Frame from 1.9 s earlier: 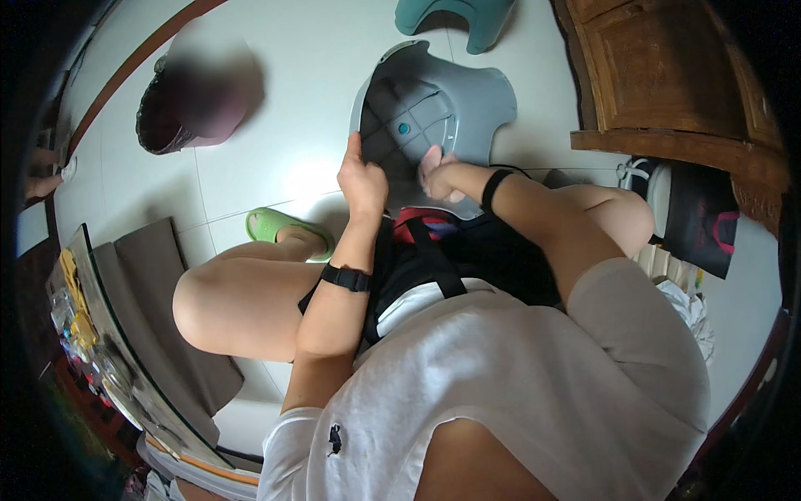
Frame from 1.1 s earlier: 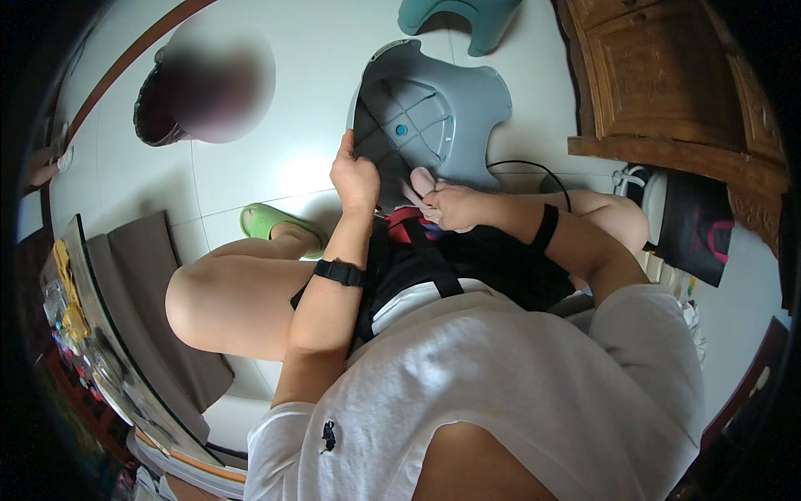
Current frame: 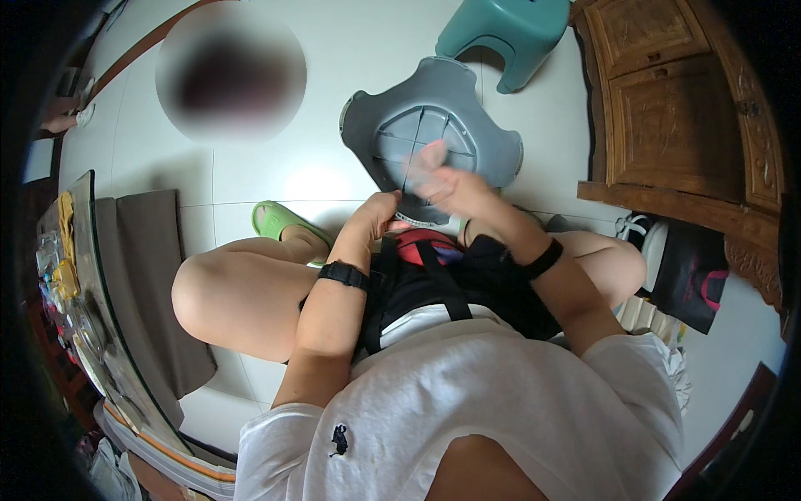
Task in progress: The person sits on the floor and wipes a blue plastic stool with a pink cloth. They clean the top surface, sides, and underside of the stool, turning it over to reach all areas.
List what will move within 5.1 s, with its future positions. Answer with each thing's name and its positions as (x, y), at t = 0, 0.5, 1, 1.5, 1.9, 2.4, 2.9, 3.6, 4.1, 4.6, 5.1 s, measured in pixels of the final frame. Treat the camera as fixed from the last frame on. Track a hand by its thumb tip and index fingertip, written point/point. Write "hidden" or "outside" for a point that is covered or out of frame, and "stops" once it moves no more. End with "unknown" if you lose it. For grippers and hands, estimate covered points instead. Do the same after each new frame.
gray-blue plastic stool: (428, 143) (413, 143) (418, 144) (451, 158) (455, 160) (453, 162) (449, 161) (454, 154) stops
pink cloth: (428, 168) (402, 211) (426, 209) (450, 211) (460, 176) (465, 175) (443, 212) (447, 206) (432, 205) (447, 212) (446, 207)
left hand: (399, 196)/(407, 201) (340, 158)/(309, 166) (345, 178)/(337, 154) (399, 181)/(405, 140) (397, 187)/(414, 146) (395, 190)/(411, 150) (400, 186)/(412, 147) (398, 182)/(408, 143) (401, 182)/(411, 143) (396, 181)/(405, 142) (392, 180)/(402, 140)
right hand: (426, 197)/(428, 184) (419, 231)/(414, 226) (441, 224)/(430, 209) (480, 235)/(463, 217) (456, 188)/(452, 170) (472, 193)/(470, 186) (449, 225)/(437, 213) (448, 219)/(438, 218) (435, 221)/(423, 214) (450, 231)/(448, 223) (452, 235)/(447, 217)

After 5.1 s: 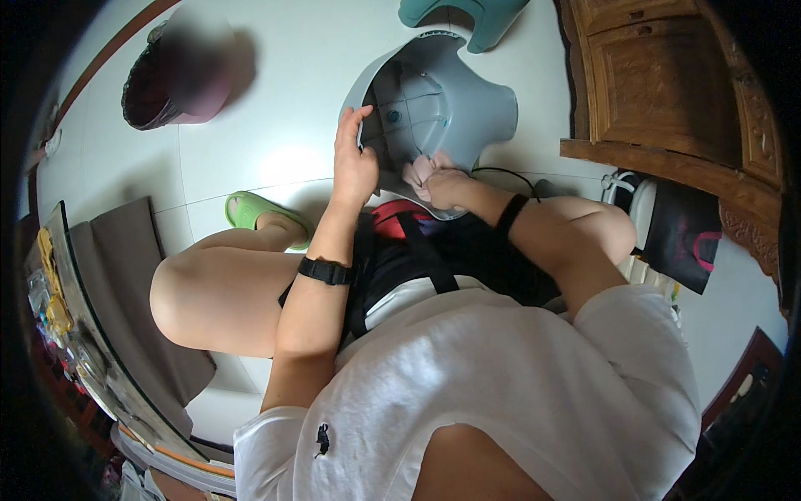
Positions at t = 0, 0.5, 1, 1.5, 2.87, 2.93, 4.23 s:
gray-blue plastic stool: (427, 120) (427, 121) (431, 120) (431, 118) (403, 122) (398, 118) (425, 131)
pink cloth: (424, 174) (437, 150) (422, 171) (423, 168) (375, 171) (381, 171) (397, 187)
left hand: (363, 153)/(370, 110) (361, 157)/(367, 114) (362, 158)/(369, 113) (360, 158)/(368, 114) (327, 138)/(310, 144) (321, 134)/(301, 142) (362, 150)/(367, 97)
right hand: (432, 203)/(426, 185) (450, 150)/(442, 143) (432, 183)/(430, 170) (424, 187)/(416, 176) (392, 192)/(382, 172) (396, 187)/(387, 174) (405, 204)/(398, 187)

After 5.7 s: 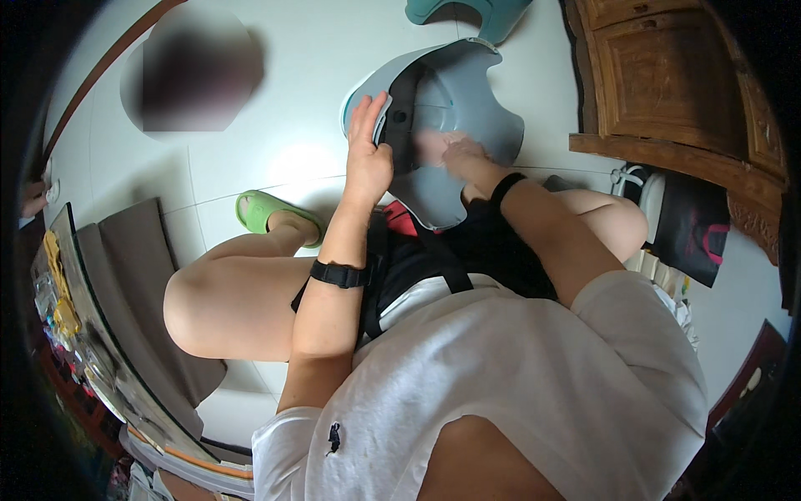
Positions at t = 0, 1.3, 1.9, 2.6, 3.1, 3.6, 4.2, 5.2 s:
pink cloth: (436, 147) (420, 158) (426, 172) (440, 150) (441, 163) (426, 170) (429, 197) (434, 194)
right hand: (439, 172)/(432, 150) (425, 186)/(413, 171) (439, 206)/(437, 198) (445, 171)/(434, 163) (450, 194)/(443, 189) (446, 200)/(436, 197) (461, 220)/(443, 225) (463, 211)/(459, 206)

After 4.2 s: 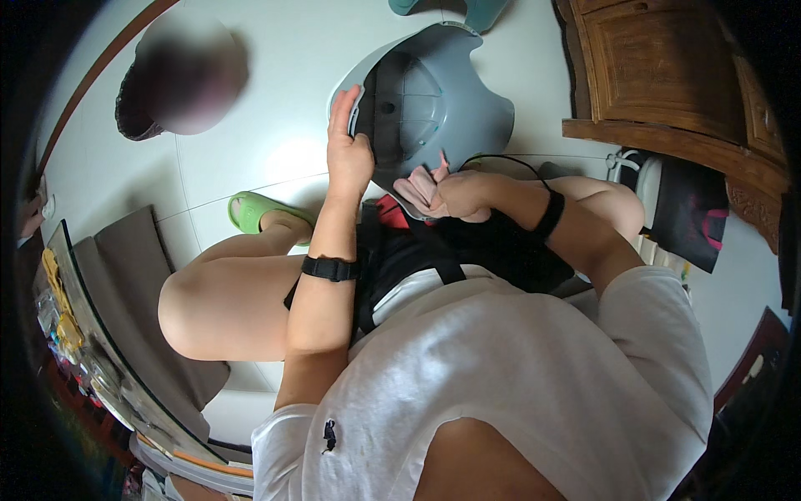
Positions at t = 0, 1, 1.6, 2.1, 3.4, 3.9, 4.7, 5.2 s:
pink cloth: (422, 188) (427, 185) (428, 174) (420, 150) (420, 148) (412, 148) (407, 155) (413, 171)
right hand: (455, 210)/(437, 216) (457, 201)/(452, 196) (442, 174)/(451, 165) (418, 170)/(419, 152) (433, 152)/(436, 145) (419, 180)/(407, 173) (408, 178)/(403, 165) (428, 183)/(417, 168)

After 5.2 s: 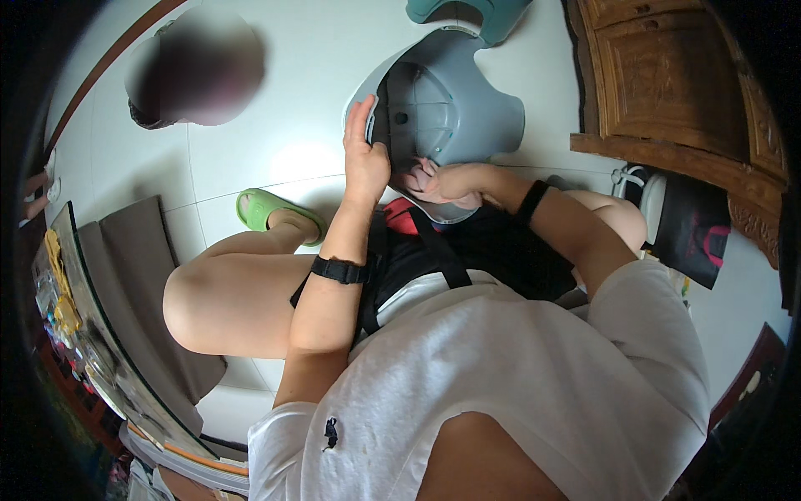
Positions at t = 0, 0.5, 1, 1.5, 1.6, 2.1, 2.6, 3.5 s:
pink cloth: (421, 179) (421, 184) (429, 186) (427, 182) (438, 183) stops
right hand: (435, 192)/(424, 176) (432, 203)/(416, 193) (441, 202)/(426, 195) (444, 204)/(425, 196) (443, 193)/(431, 184) (458, 193)/(444, 185) (451, 193)/(431, 187) (437, 208)/(433, 185)

